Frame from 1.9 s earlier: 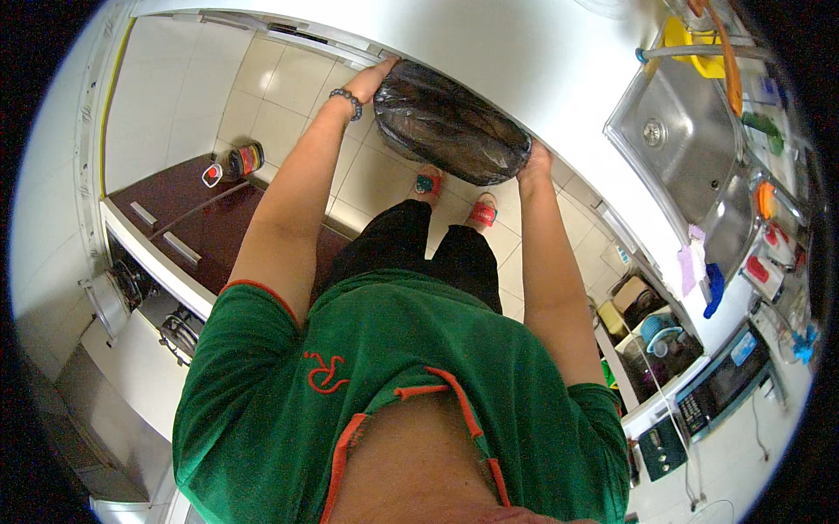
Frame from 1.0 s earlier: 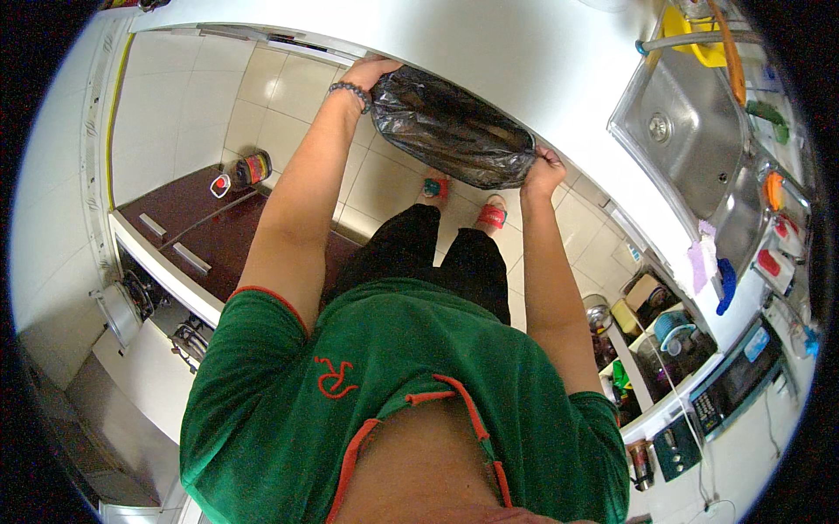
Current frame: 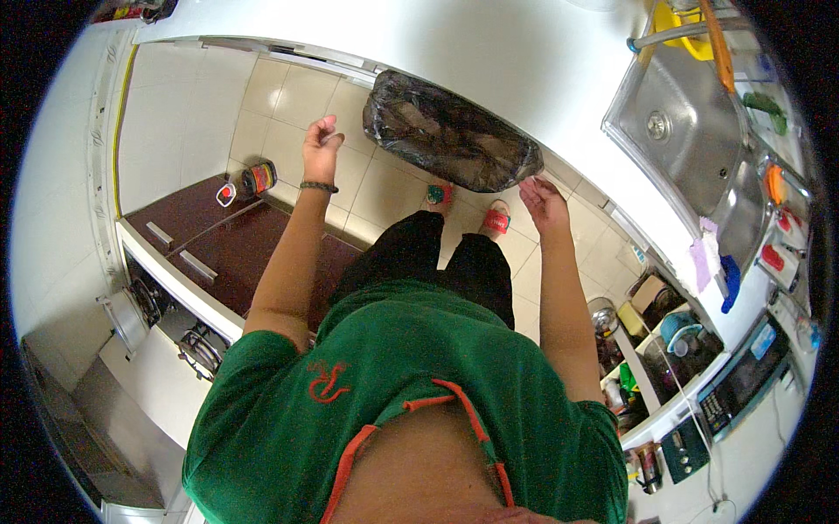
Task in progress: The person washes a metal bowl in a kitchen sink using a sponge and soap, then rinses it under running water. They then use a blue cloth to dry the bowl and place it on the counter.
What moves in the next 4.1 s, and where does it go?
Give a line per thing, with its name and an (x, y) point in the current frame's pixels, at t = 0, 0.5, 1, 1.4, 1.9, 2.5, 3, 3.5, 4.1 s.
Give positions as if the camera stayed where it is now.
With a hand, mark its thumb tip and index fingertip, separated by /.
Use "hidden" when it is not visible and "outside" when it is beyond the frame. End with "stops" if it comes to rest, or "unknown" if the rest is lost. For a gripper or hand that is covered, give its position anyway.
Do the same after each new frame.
left hand: (339, 134)/(334, 118) (450, 140)/(446, 130) (452, 157)/(448, 144) (382, 80)/(376, 75) (397, 70)/(404, 76) (397, 85)/(398, 88) (440, 138)/(440, 137) (454, 141)/(457, 120) (443, 143)/(449, 135)
right hand: (536, 182)/(536, 177) (521, 173)/(525, 158) (471, 140)/(466, 114) (501, 159)/(501, 142) (534, 148)/(538, 139) (537, 138)/(532, 131) (538, 160)/(535, 155) (518, 189)/(519, 177) (478, 157)/(479, 144)

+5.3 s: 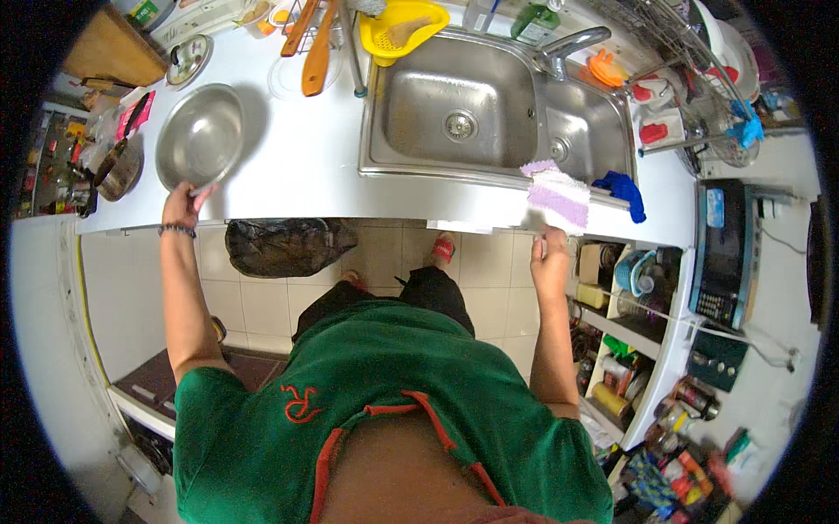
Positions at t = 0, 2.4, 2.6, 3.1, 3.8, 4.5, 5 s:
metal bowl: (201, 138) (443, 128) (448, 124) (466, 113) stops
purple and white dishcloth: (557, 198) (544, 113) (525, 118) (491, 112) (489, 102) (480, 96) (469, 96)
left hand: (191, 183)/(195, 187) (425, 133)/(416, 141) (440, 117)/(418, 106) (497, 82)/(485, 94) (499, 74)/(487, 78) (490, 78)/(474, 78) (468, 92)/(463, 93)
right hand: (539, 240)/(544, 227) (576, 112)/(562, 102) (556, 108)/(542, 101) (531, 88)/(539, 70) (556, 93)/(565, 72) (594, 63)/(595, 60) (596, 62)/(597, 59)

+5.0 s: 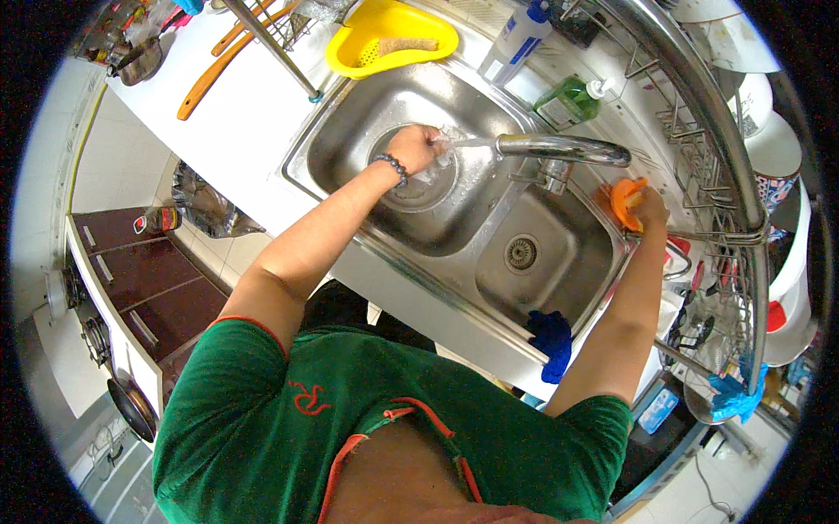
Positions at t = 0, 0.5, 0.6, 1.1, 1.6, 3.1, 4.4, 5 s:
purple and white dishcloth: (442, 151) (419, 142) (411, 138) (418, 154) (435, 162) (425, 196) (426, 192) (424, 170)
yellow soap bar: hidden (462, 211) (433, 169) (457, 164) (515, 174) hidden (465, 187) (445, 219)
left hand: (440, 147)/(437, 146) (423, 142)/(414, 146) (417, 140)/(407, 144) (429, 148)/(422, 149) (450, 152)/(443, 154) (426, 153)/(452, 156) (430, 162)/(447, 164) (421, 153)/(435, 149)
right hand: (637, 192)/(641, 189) (455, 188)/(447, 190) (437, 139)/(429, 143) (444, 154)/(442, 160) (509, 179)/(529, 160) (427, 144)/(453, 137) (430, 156)/(435, 142) (432, 165)/(447, 154)

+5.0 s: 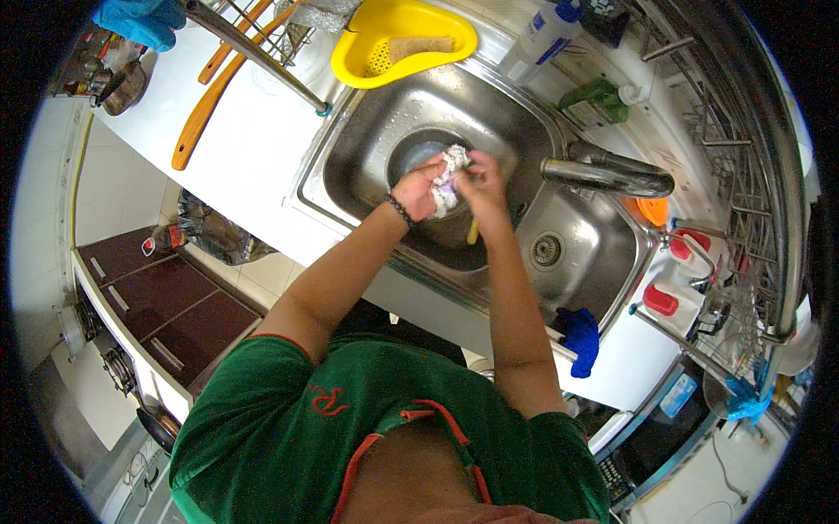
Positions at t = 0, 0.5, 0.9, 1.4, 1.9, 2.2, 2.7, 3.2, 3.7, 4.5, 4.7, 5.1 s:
purple and white dishcloth: (448, 178) (456, 172) (469, 180) (452, 201) (447, 197) (444, 195) (466, 162) (438, 172) (453, 186) (422, 161) (436, 174) (432, 178)
yellow soap bar: (473, 228) (469, 221) (466, 214) (455, 196) (442, 176) (483, 189) (445, 174) (611, 242) hidden hidden hidden hidden
orange soap dish lid: (652, 208) (652, 208) (652, 208) (652, 208) (652, 208) (652, 208) (652, 208) (652, 208) (654, 194) (634, 207) stops
left hand: (444, 161)/(458, 155) (449, 154)/(469, 155) (454, 166)/(474, 163) (451, 179)/(471, 178) (431, 168)/(450, 160) (437, 166)/(459, 171) (451, 164)/(466, 160) (425, 148)/(449, 149) (442, 158)/(465, 162) (434, 162)/(446, 164) (459, 169)/(456, 171) (440, 162)/(435, 160)
right hand: (456, 173)/(471, 159) (443, 188)/(458, 178) (434, 166)/(441, 161) (448, 156)/(464, 147) (434, 175)/(446, 155) (491, 165)/(478, 160) (440, 184)/(463, 168) (612, 236)/(611, 218) (654, 209)/(647, 195) (425, 167)/(432, 156) (425, 175)/(437, 166) (434, 164)/(441, 157)

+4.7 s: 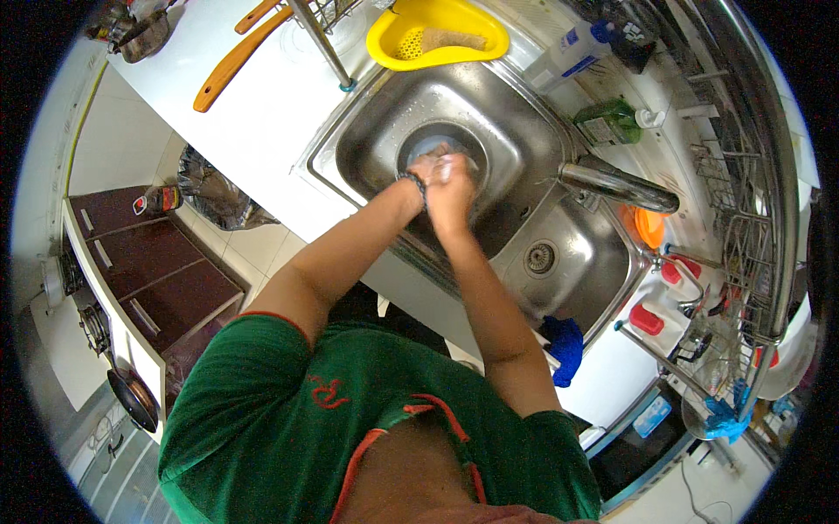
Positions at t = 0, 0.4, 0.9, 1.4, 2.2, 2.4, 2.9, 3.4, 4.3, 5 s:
purple and white dishcloth: (444, 166) (439, 170) (438, 151) (446, 176) (426, 165) (442, 191) (425, 156) (453, 169) (448, 162) (436, 174)
left hand: (467, 164)/(462, 167) (449, 156)/(443, 153) (426, 121)/(427, 120) (437, 162)/(444, 169) (415, 188)/(410, 168) (429, 194)/(422, 169) (443, 156)/(450, 162) (460, 141)/(469, 154) (432, 146)/(426, 129) (424, 162)/(429, 166)
right hand: (434, 165)/(447, 158) (444, 156)/(452, 150) (452, 162)/(451, 152) (455, 151)/(460, 149) (432, 178)/(436, 160) (441, 180)/(441, 179) (418, 155)/(424, 158) (461, 149)/(461, 152) (463, 183)/(465, 168) (438, 180)/(439, 169)

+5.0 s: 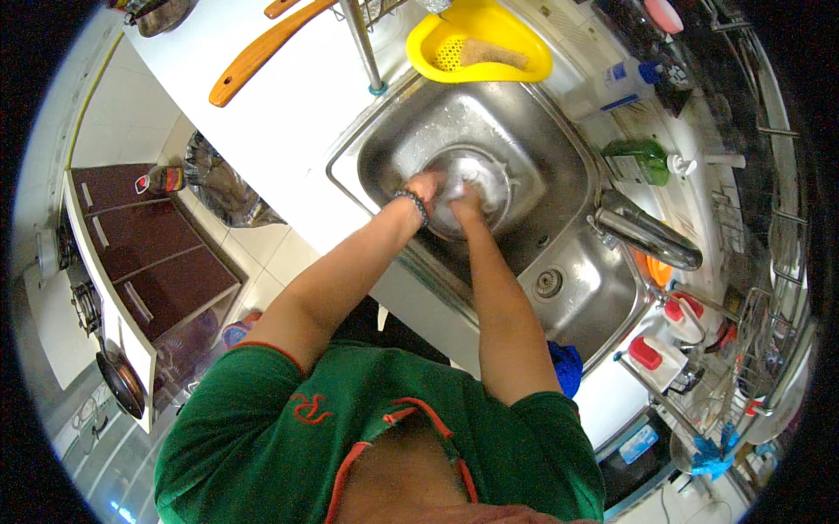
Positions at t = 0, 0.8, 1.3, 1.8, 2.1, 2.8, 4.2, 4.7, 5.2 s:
metal bowl: (465, 191) (465, 191) (465, 191) (465, 191) (465, 191) (465, 191) (468, 197) (468, 158) (501, 149)
purple and white dishcloth: (452, 187) (468, 173) (462, 175) (450, 188) (471, 192) (462, 183) (455, 165) (431, 158) (415, 153)
left hand: (442, 175)/(446, 179) (464, 166)/(464, 176) (433, 157)/(443, 168) (436, 169)/(449, 184) (460, 159)/(473, 171) (445, 157)/(452, 172) (461, 145)/(462, 136) (437, 141)/(438, 156) (421, 137)/(419, 151)
right hand: (453, 193)/(455, 182) (466, 168)/(459, 173) (449, 197)/(458, 184) (444, 192)/(451, 184) (466, 168)/(477, 170) (487, 178)/(487, 181) (478, 214)/(490, 201) (488, 180)/(489, 180) (516, 165)/(523, 136)

